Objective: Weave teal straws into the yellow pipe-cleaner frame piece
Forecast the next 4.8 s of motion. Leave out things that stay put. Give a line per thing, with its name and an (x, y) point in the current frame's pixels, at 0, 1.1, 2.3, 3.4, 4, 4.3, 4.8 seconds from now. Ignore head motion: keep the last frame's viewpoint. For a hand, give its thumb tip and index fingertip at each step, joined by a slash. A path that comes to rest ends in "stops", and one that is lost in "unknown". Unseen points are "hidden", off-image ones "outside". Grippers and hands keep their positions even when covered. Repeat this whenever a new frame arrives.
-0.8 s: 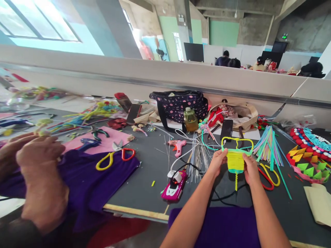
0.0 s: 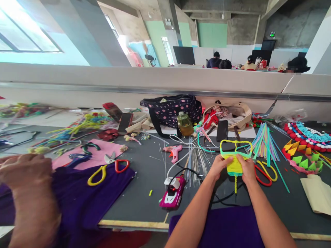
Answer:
yellow and teal pipe-cleaner frame piece: (235, 164) (230, 158) (229, 163) (231, 163) (228, 157) stops
left hand: (233, 158)/(234, 156) (226, 152)/(229, 151) (228, 152)/(226, 157) (223, 150)/(229, 155) (215, 146)/(226, 146) (215, 146)/(225, 144) (218, 147)/(227, 145)
right hand: (237, 156)/(236, 153) (230, 159)/(230, 156) (231, 155)/(232, 156) (238, 152)/(238, 155) (235, 154)/(235, 153) (232, 158)/(234, 157) (233, 157)/(234, 156)

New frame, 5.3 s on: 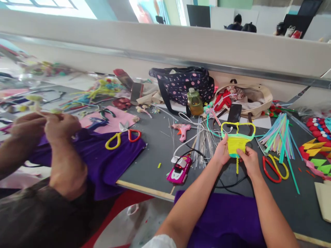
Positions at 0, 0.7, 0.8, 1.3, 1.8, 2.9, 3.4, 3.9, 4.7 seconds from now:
left hand: (228, 133)/(240, 134) (229, 134)/(236, 134) (229, 135)/(236, 134) (225, 131)/(238, 132) (221, 130)/(236, 129) (222, 131)/(235, 129) (222, 131)/(236, 130) (223, 131)/(237, 131) (218, 129)/(231, 127)
right hand: (238, 150)/(237, 149) (236, 150)/(235, 153) (242, 147)/(241, 151) (286, 148)/(286, 148) (290, 154)/(289, 155) (276, 133)/(277, 133) unknown

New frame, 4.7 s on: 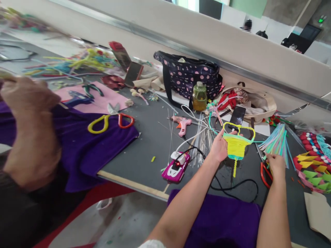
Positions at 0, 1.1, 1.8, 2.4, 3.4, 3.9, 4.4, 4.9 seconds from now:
yellow and teal pipe-cleaner frame piece: (236, 147) (233, 148) (231, 148) (232, 148) (236, 153) (238, 155) stops
teal straw: (272, 146) (236, 136) (235, 141) (234, 139) (244, 143) (247, 144) (248, 146) (249, 147)
teal straw: hidden (237, 132) (245, 128) (281, 141) hidden hidden hidden hidden
left hand: (225, 129)/(238, 130) (230, 133)/(234, 132) (231, 135)/(228, 137) (229, 133)/(230, 136) (231, 135)/(234, 139) (235, 136)/(234, 140) (235, 139)/(235, 140) (230, 135)/(230, 139)
right hand: (266, 153)/(267, 159) (255, 150)/(255, 151) (267, 147)/(266, 150) (283, 156)/(284, 157) unknown

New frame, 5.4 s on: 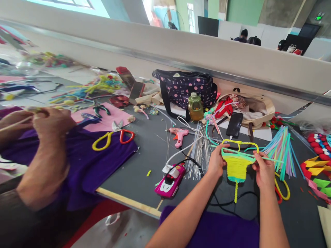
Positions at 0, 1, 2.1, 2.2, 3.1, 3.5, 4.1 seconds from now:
yellow and teal pipe-cleaner frame piece: (237, 168) (244, 163) (242, 164) (242, 164) (242, 168) (240, 169) (238, 167)
teal straw: (248, 155) (253, 155) (251, 154) (251, 154) (254, 159) (249, 158) (246, 155)
left hand: (223, 144)/(229, 146) (228, 147)/(230, 146) (230, 146)/(229, 147) (231, 146)/(229, 148) (235, 149)/(233, 150) (240, 154)/(237, 154) (238, 152)/(235, 153)
right hand: (256, 154)/(256, 153) (265, 153)/(265, 153) (265, 153)/(264, 153) (264, 153)/(263, 153) (250, 155)/(249, 156) (247, 156)/(246, 158) (248, 155)/(249, 152)

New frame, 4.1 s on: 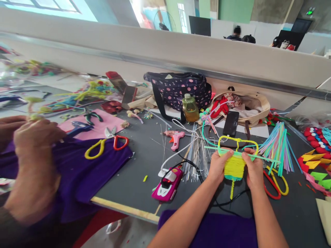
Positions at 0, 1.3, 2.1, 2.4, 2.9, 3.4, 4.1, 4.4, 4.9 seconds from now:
yellow and teal pipe-cleaner frame piece: (235, 166) (233, 163) (234, 161) (234, 162) (235, 161) (236, 161) (238, 159) (238, 159) (235, 160)
left hand: (233, 151)/(231, 153) (229, 148)/(228, 150) (223, 143)/(228, 147) (222, 143)/(227, 147) (222, 143)/(228, 145) (221, 145)/(228, 144) (233, 149)/(235, 147) (237, 155)/(238, 150) (222, 144)/(227, 150)
right hand: (244, 154)/(246, 150) (252, 151)/(249, 151) (254, 151)/(251, 151) (255, 151)/(252, 152) (254, 151)/(253, 150) (255, 151)/(257, 152) stops

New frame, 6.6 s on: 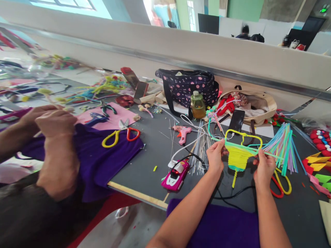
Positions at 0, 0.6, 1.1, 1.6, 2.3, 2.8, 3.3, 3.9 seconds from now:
teal straw: (247, 149) (247, 149) (247, 149) (249, 148) (249, 148) (249, 148) (251, 147) (282, 153)
left hand: (225, 140)/(226, 143) (225, 140)/(226, 144) (226, 140)/(226, 144) (227, 140)/(227, 143) (227, 141)/(228, 142) (227, 140)/(229, 141) (236, 147)/(235, 143) (233, 145)/(232, 142)
right hand: (261, 150)/(261, 153) (261, 150)/(260, 153) (261, 150)/(260, 152) (262, 149)/(261, 151) (263, 150)/(262, 152) (263, 150)/(262, 151) (268, 150)/(267, 151) (295, 158)/(294, 161)

